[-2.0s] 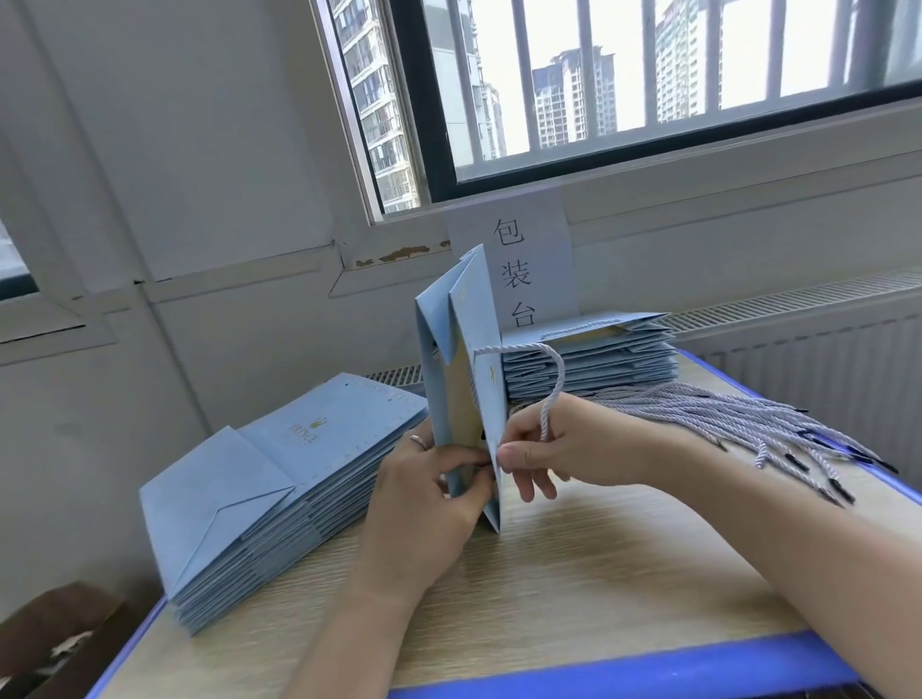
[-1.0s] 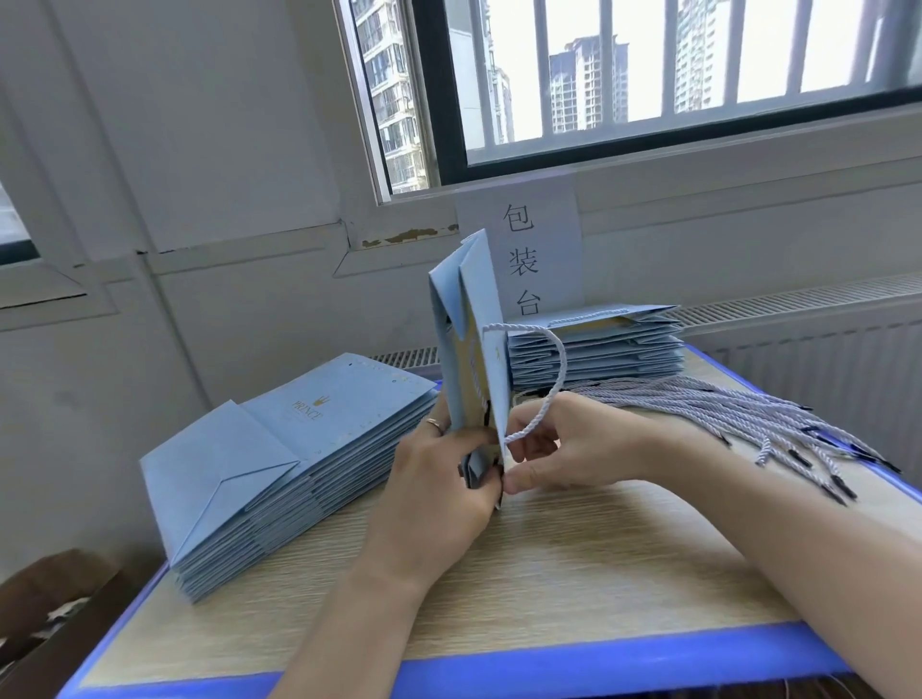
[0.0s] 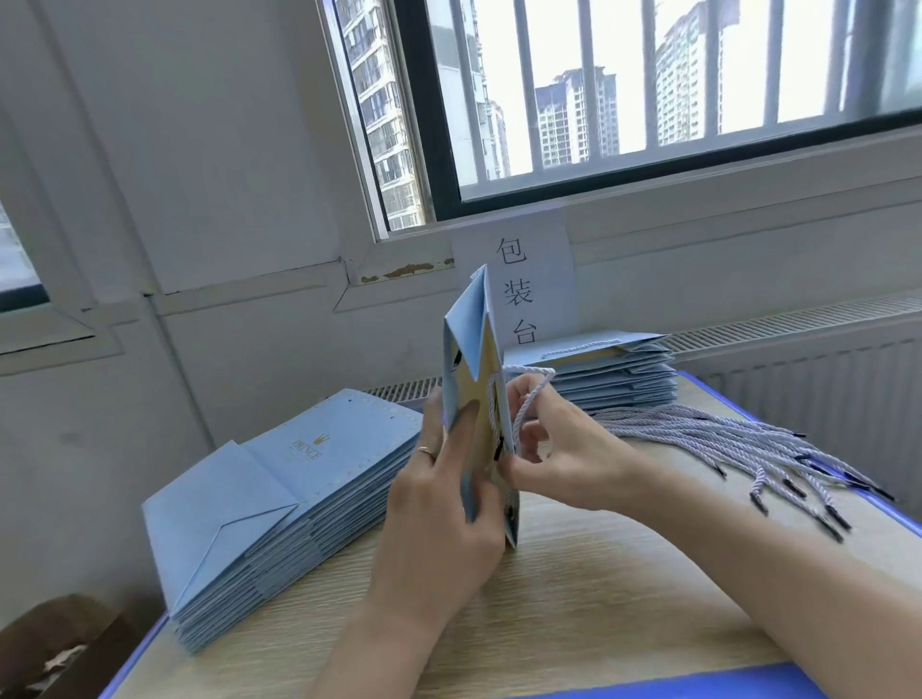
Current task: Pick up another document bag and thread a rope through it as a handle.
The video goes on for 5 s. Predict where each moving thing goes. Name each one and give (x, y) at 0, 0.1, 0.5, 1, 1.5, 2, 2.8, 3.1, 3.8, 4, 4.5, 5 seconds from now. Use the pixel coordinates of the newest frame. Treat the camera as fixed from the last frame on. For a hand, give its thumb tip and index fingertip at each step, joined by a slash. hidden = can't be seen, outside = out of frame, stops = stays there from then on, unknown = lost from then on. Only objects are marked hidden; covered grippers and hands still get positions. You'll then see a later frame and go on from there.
light blue paper bag: (480, 396) (474, 399) (462, 393) (456, 399) (458, 401) (457, 398) (456, 398) (450, 399) (451, 400) (455, 399) (437, 404) (402, 348)
white twisted rope with black tips: (537, 383) (530, 383) (524, 385) (513, 398) (497, 401) (476, 412) (474, 411) (473, 411) (474, 409) (474, 409) (433, 427) (410, 403)
left hand: (488, 467)/(498, 391) (488, 433)/(496, 374) (456, 408)/(469, 412) (457, 415)/(456, 432) (461, 426)/(469, 437) (464, 433)/(469, 458) (461, 436)/(456, 466) (461, 443)/(463, 473) (467, 454)/(460, 483) (467, 461)/(472, 465) (380, 334)/(358, 322) (308, 392)/(296, 391)
right hand: (492, 460)/(498, 418) (494, 462)/(497, 421) (475, 455)/(527, 375) (492, 450)/(521, 475) (496, 452)/(526, 476) (493, 449)/(522, 477) (491, 448)/(523, 477) (488, 448)/(521, 475) (480, 449)/(514, 473) (478, 454)/(506, 471) (461, 495)/(478, 495) (492, 408)/(516, 396)

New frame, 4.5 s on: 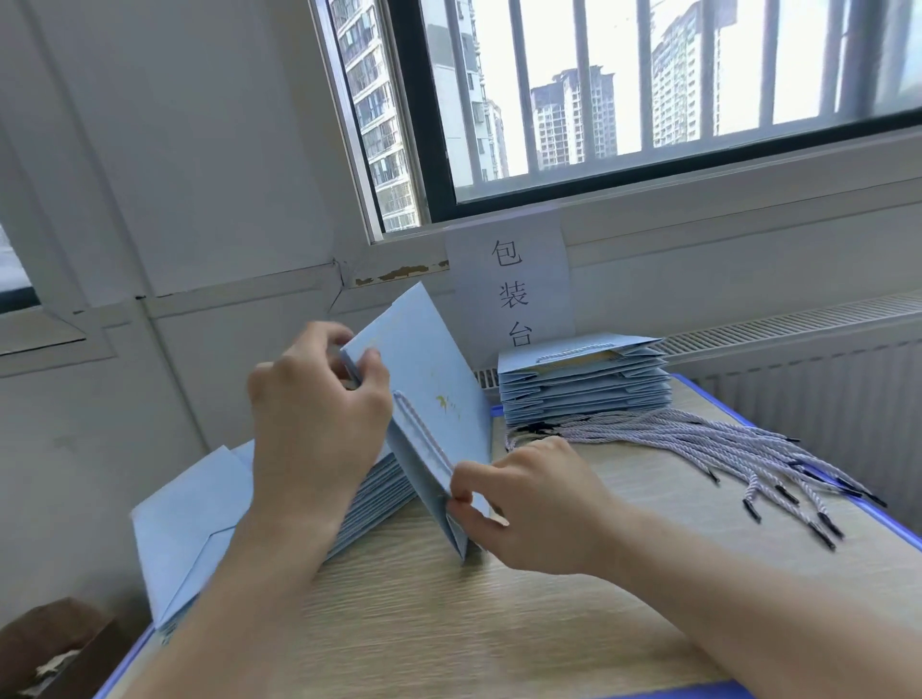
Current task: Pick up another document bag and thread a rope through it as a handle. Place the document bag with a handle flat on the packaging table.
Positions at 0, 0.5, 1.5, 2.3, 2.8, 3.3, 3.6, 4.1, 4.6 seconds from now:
light blue paper bag: (428, 411) (391, 353) (472, 344) (561, 349) (563, 348) (563, 355) (564, 357) (562, 356) (558, 338)
white twisted rope with black tips: (424, 434) (399, 408) (490, 363) (572, 361) (569, 367) (572, 373) (573, 376) (573, 376) (564, 340)
left hand: (369, 340)/(347, 328) (297, 398)/(285, 397) (413, 380)/(433, 371) (514, 361)/(500, 366) (535, 368)/(533, 391) (531, 378)/(525, 382) (515, 378)/(515, 377) (513, 380)/(514, 374) (497, 350)/(497, 340)
right hand: (452, 503)/(470, 501) (484, 414)/(508, 401) (574, 336)/(559, 350) (639, 349)/(634, 353) (586, 356)/(624, 365) (615, 366)/(633, 390) (622, 364)/(617, 360) (633, 371)/(621, 363) (627, 319)/(624, 316)

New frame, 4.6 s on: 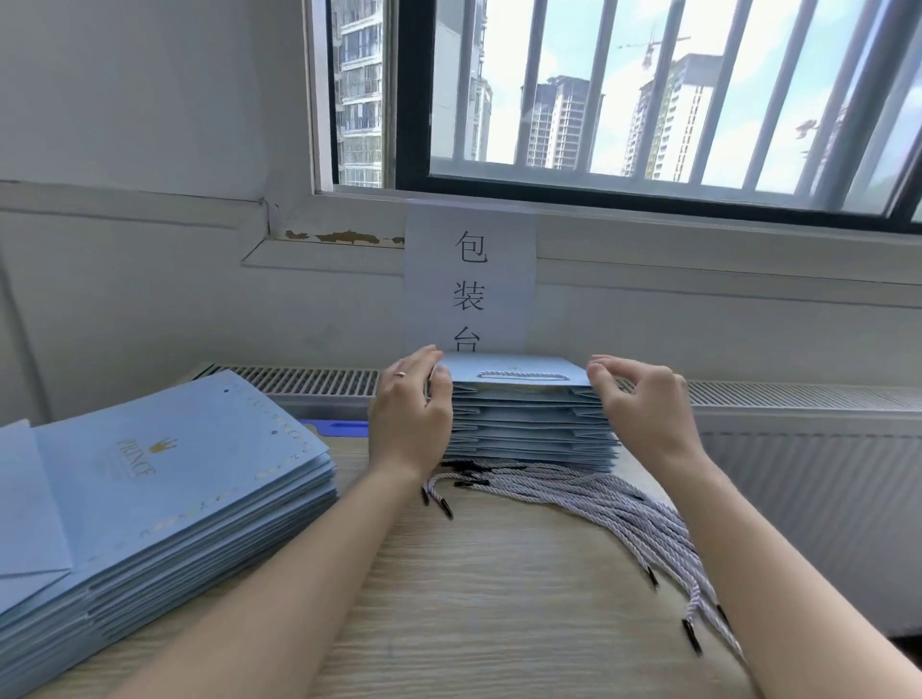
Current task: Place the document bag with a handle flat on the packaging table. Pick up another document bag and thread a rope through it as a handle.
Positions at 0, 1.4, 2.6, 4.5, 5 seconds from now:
light blue paper bag: (514, 370) (518, 410) stops
white twisted rope with black tips: (521, 376) (518, 403) stops
light blue paper bag: (122, 464) (122, 464) (116, 464) (353, 409) (379, 458)
white twisted rope with black tips: hidden (564, 504) (540, 573) (499, 646) (427, 659)
left hand: (439, 367)/(442, 351) (514, 560)/(532, 528) (300, 485)/(270, 499) (250, 394)/(301, 390) (354, 487)/(317, 336)
right hand: (594, 366)/(590, 359) (545, 389)/(542, 397) (503, 411)/(492, 422) (398, 536)/(371, 455) (376, 551)/(354, 579)

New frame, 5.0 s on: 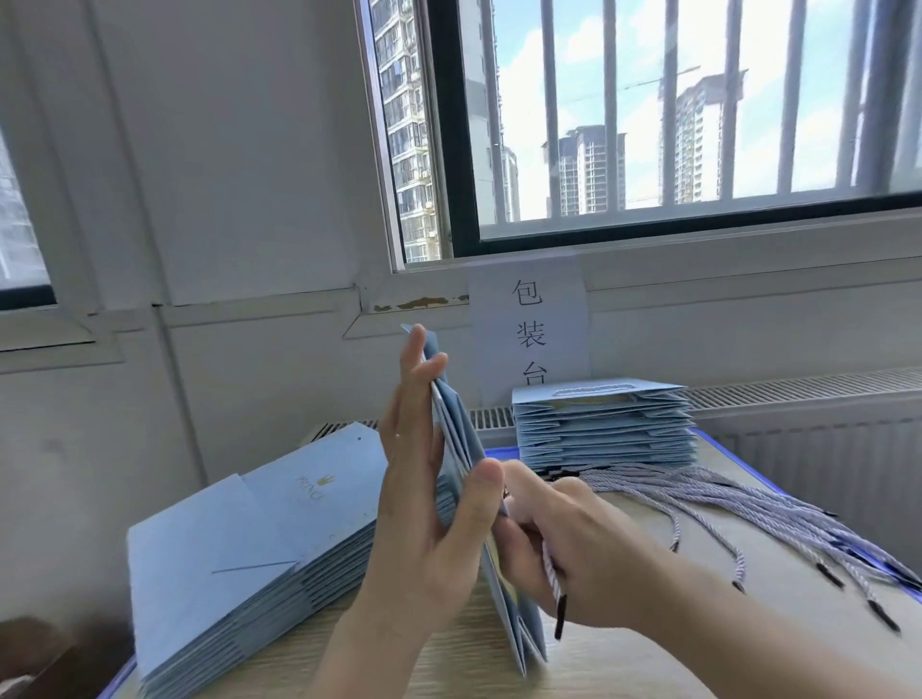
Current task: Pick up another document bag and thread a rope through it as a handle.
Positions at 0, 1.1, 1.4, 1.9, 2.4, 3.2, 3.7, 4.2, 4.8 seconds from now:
light blue paper bag: (475, 483) (452, 455) (450, 462) (451, 463) (448, 462) (461, 461) (464, 460) (479, 461) (478, 459)
white twisted rope with black tips: (555, 574) (611, 558) (639, 541) (648, 548) (630, 538) (568, 535) (569, 533) (566, 532) (584, 537)
left hand: (489, 440)/(449, 353) (462, 439)/(474, 454) (462, 433)/(480, 447) (464, 433)/(483, 430) (454, 432)/(476, 465) (479, 427)/(492, 411) (490, 433)/(490, 401) (507, 440)/(508, 419) (478, 450)/(494, 436)
right hand: (501, 512)/(496, 509) (509, 522)/(520, 534) (564, 519)/(618, 506) (581, 523)/(591, 516) (563, 463)/(588, 479) (513, 415)/(505, 450) (520, 421)/(521, 462) (524, 409)/(523, 460) (512, 482)/(529, 501)

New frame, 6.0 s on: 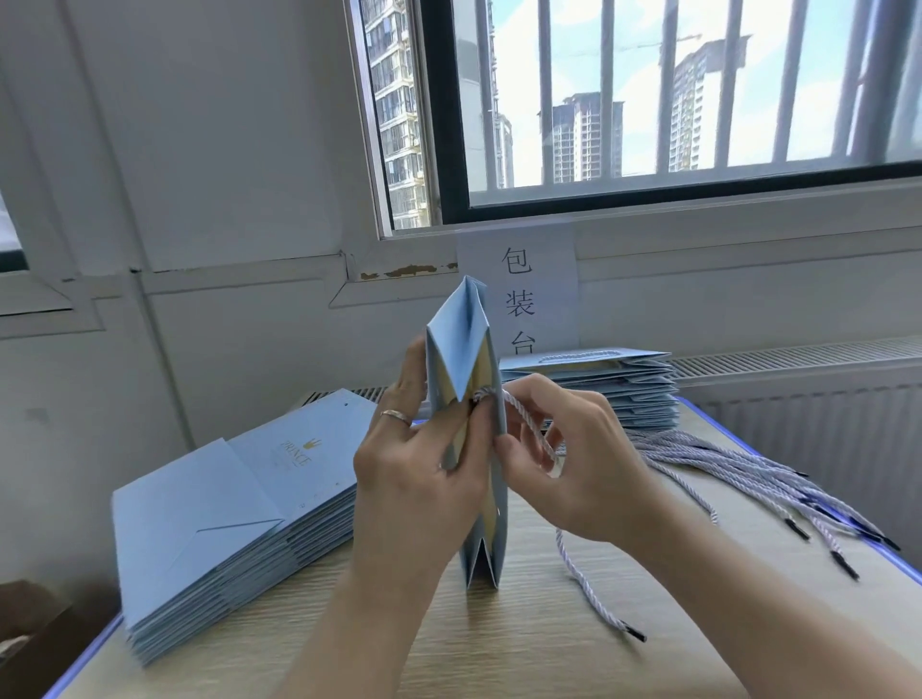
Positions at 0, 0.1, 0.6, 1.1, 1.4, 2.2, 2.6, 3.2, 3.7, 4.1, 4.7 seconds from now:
light blue paper bag: (471, 422) (474, 422) (470, 415) (466, 418) (456, 416) (454, 418) (455, 415) (462, 417) (476, 416) (476, 415) (498, 416)
white twisted rope with black tips: (556, 483) (557, 486) (557, 468) (546, 467) (525, 474) (520, 413) (518, 416) (518, 420) (540, 422) (547, 410) (559, 407)
left hand: (484, 395)/(482, 401) (470, 397)/(467, 429) (470, 434)/(461, 467) (494, 482)/(506, 468) (489, 482)/(510, 481) (478, 508)/(502, 495) (474, 509)/(510, 490) (489, 508)/(519, 492) (496, 519)/(502, 535) (510, 509)/(530, 494) (520, 509)/(519, 530)
right hand: (502, 437)/(492, 416) (505, 433)/(496, 417) (507, 428)/(497, 414) (501, 505)/(518, 495) (539, 600)/(552, 589) (529, 507)/(532, 513) (516, 512)/(521, 504) (500, 505)/(509, 510) (482, 506)/(489, 389) (490, 489)/(492, 382) (496, 483)/(493, 381)

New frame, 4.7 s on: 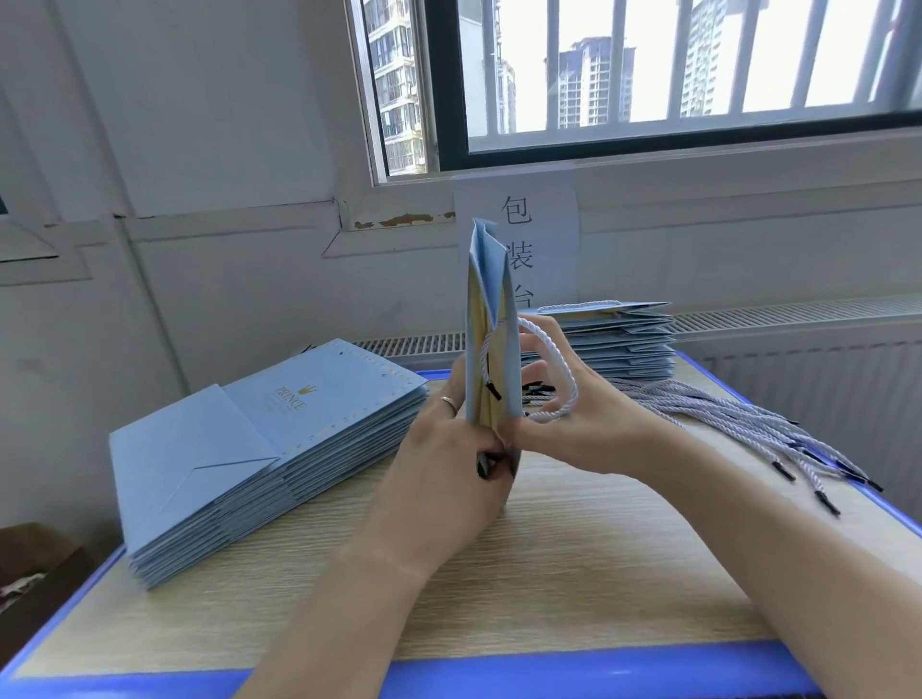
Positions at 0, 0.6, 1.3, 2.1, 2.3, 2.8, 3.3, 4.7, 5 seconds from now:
light blue paper bag: (493, 359) (473, 352) (446, 361) (453, 361) (458, 360) (458, 358) (457, 358) (465, 334) (534, 315)
white twisted rope with black tips: (555, 350) (537, 357) (479, 347) (492, 355) (493, 354) (493, 355) (488, 363) (465, 349) (497, 329)
left hand: (513, 450)/(511, 469) (468, 346)/(478, 357) (455, 399)/(455, 417) (453, 373)/(465, 388) (468, 371)/(473, 383) (478, 400)/(478, 428) (485, 401)/(470, 432) (437, 422)/(401, 439) (441, 389)/(442, 374)
right hand: (490, 424)/(489, 324) (487, 424)/(481, 329) (496, 408)/(540, 398) (496, 424)/(556, 440) (495, 426)/(557, 441) (497, 423)/(555, 442) (493, 428)/(554, 445) (502, 413)/(559, 440) (748, 45)/(759, 178)

